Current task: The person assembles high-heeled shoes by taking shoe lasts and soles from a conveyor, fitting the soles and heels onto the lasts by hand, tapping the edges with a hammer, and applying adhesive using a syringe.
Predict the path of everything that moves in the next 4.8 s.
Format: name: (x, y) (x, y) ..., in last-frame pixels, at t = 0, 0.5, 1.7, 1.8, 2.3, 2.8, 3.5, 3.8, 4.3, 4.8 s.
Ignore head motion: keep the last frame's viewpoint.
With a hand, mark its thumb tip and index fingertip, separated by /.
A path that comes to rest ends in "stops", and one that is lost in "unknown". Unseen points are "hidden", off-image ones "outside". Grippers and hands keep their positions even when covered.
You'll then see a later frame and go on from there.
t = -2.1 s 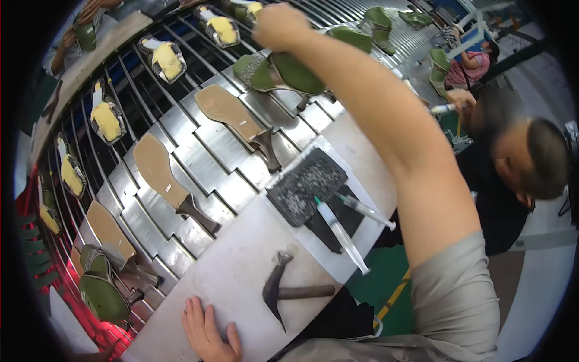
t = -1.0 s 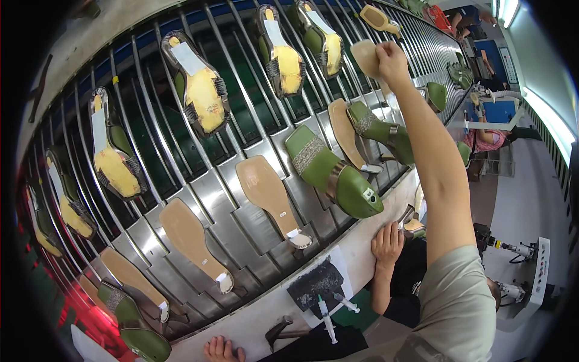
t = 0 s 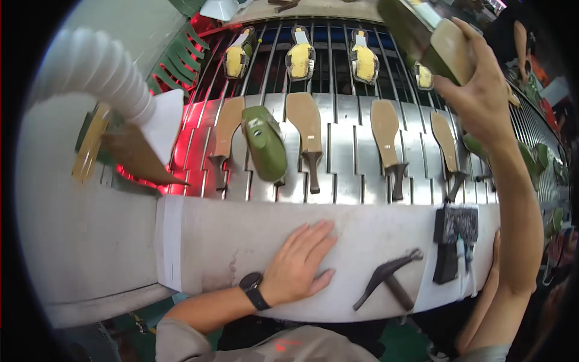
tan sole with metallic high heel: (452, 54) (302, 343) (318, 261) (317, 257) (321, 252) (328, 299) (326, 268) (326, 268) (327, 266) (331, 321)
green shoe last with metallic upper: (414, 32) (241, 327) (226, 289) (231, 285) (237, 280) (229, 294) (269, 293) (272, 289) (271, 293) (237, 322)
left hand: (331, 268)/(337, 237) (250, 302)/(219, 289) (206, 252)/(245, 222) (213, 240)/(255, 218) (226, 231)/(271, 218) (226, 244)/(269, 234) (263, 251)/(307, 252) (263, 255)/(304, 251) (265, 253)/(306, 252) (213, 320)/(257, 241)
right hand: (445, 71)/(455, 14) (321, 327)/(297, 303) (314, 262)/(317, 277) (313, 261)/(315, 275) (320, 268)/(325, 265) (337, 350)/(342, 332) (308, 295)/(316, 281) (308, 296)/(314, 281) (309, 299)/(318, 280) (325, 333)/(326, 320)

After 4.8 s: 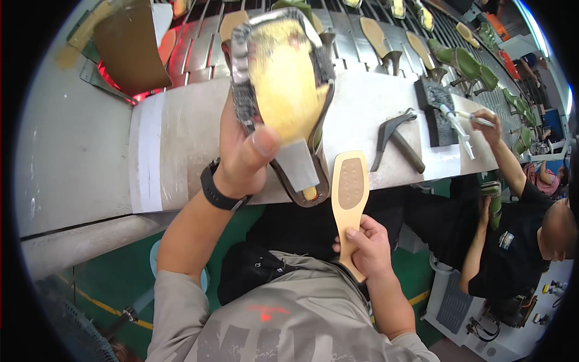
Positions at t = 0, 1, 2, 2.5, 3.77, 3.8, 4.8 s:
tan sole with metallic high heel: (349, 210) (343, 229) (377, 239) (396, 176) (306, 259) (304, 259) (316, 145)
green shoe last with metallic upper: (288, 104) (288, 183) (336, 180) (338, 174) (320, 206) (318, 206) (280, 174)
left hand: (247, 118)/(284, 60) (360, 301)/(364, 128) (389, 234)/(390, 130) (381, 79)/(397, 53) (278, 265)/(296, 187) (273, 261)/(286, 191) (305, 12)/(322, 7)
right hand: (348, 225)/(343, 214) (338, 254)/(313, 253) (377, 249)/(343, 238) (418, 156)/(368, 155) (314, 266)/(326, 268) (309, 268)/(322, 270) (334, 146)/(310, 157)

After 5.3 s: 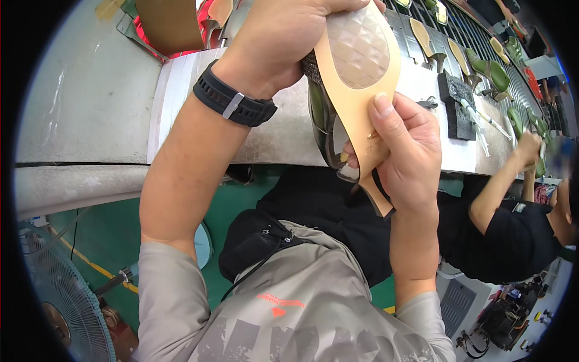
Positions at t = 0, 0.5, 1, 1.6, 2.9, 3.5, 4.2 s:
tan sole with metallic high heel: (360, 95) (385, 135) (338, 129) (362, 151) (338, 124) (357, 121) (365, 122)
green shoe last with metallic upper: (320, 113) (343, 132) (320, 147) (341, 126) (320, 123) (330, 117) (334, 122)
left hand: outside (450, 32)/(452, 48) (287, 46)/(313, 61) (337, 56)/(353, 85) (326, 53)/(354, 92) (372, 52)/(369, 60) (377, 57)/(371, 64)
right hand: (379, 87)/(350, 99) (407, 64)/(406, 35) (378, 183)/(373, 167) (390, 175)/(395, 145) (354, 140)/(323, 134) (371, 68)/(370, 93) (344, 88)/(349, 85)

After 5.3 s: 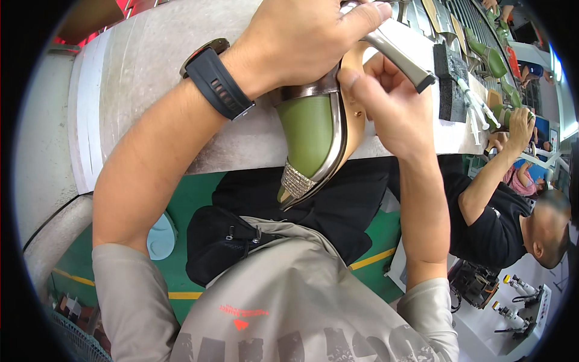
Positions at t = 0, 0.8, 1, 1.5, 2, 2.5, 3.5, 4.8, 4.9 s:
tan sole with metallic high heel: (355, 109) (299, 112) (292, 115) (274, 135) (295, 111) (302, 100) (302, 157) (350, 91) (353, 82)
green shoe last with metallic upper: (310, 109) (284, 79) (282, 82) (266, 74) (300, 62) (313, 66) (283, 74) (336, 64) (337, 61)
left hand: (382, 9)/(366, 16) (281, 143)/(269, 64) (287, 144)/(273, 68) (283, 145)/(273, 83) (288, 123)/(291, 61) (304, 123)/(341, 45) (282, 124)/(302, 70) (324, 100)/(323, 29) (335, 89)/(340, 18)
right hand: (343, 75)/(355, 77) (298, 123)/(308, 55) (294, 126)/(303, 64) (297, 124)/(319, 102) (323, 95)/(321, 43) (311, 95)/(326, 37) (340, 94)/(364, 71) (405, 103)/(423, 81) (410, 111)/(418, 78)

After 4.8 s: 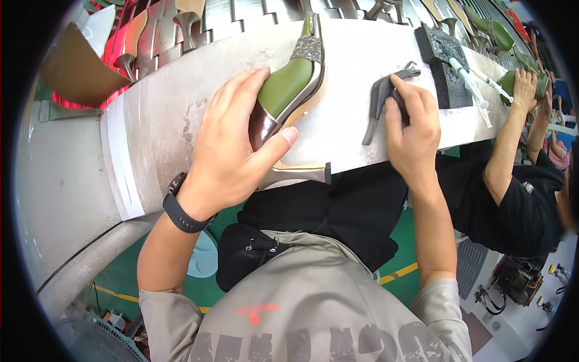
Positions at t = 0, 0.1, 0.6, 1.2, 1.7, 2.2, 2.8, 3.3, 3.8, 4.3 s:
tan sole with metallic high heel: (306, 110) (309, 101) (316, 91) (314, 91) (313, 92) (306, 105) (284, 121) (292, 119) (284, 118) (287, 117)
green shoe last with metallic upper: (285, 91) (287, 86) (288, 88) (288, 85) (285, 85) (286, 90) (269, 95) (282, 92) (269, 104) (270, 103)
dark cobbler's hammer: (385, 93) (379, 91) (417, 75) (383, 24) (373, 17) (380, 71) (343, 147) (320, 176) (312, 177) (335, 148)
left hand: (285, 126)/(264, 64) (294, 112)/(276, 46) (299, 121)/(297, 38) (288, 134)/(298, 61) (285, 136)/(294, 64) (281, 128)/(293, 58) (267, 118)/(264, 56) (272, 105)/(270, 69) (254, 92)/(261, 67) (257, 88)/(262, 69)
right hand: (387, 100)/(398, 71) (396, 107)/(390, 70) (422, 55)/(382, 45) (352, 28)/(343, 32) (337, 14)/(336, 19) (342, 84)/(343, 60) (318, 153)/(324, 112) (299, 186)/(290, 146) (284, 188)/(275, 153) (309, 156)/(302, 123)

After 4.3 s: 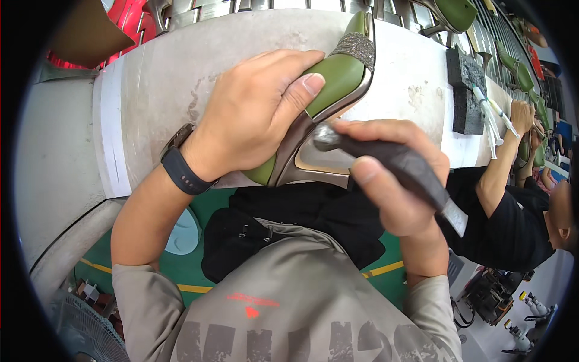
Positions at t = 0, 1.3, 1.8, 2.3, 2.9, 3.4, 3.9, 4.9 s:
tan sole with metallic high heel: (337, 115) (483, 130) (460, 223) (341, 174) (328, 140) (331, 138) (329, 139) (334, 130)
green shoe last with metallic upper: (321, 95) (460, 123) (409, 202) (293, 161) (277, 135) (279, 135) (282, 129) (284, 129)
dark cobbler's hammer: (394, 165) (516, 202) (543, 284) (391, 270) (357, 296) (352, 285) (385, 248) (361, 290)
left hand: (316, 75)/(316, 54) (467, 177)/(521, 48) (439, 208)/(531, 166) (340, 203)/(320, 179) (328, 185)/(318, 172) (319, 178)/(323, 172) (325, 186)/(320, 174) (327, 176)/(331, 172)
right hand: (361, 165)/(356, 127) (523, 197)/(528, 162) unknown

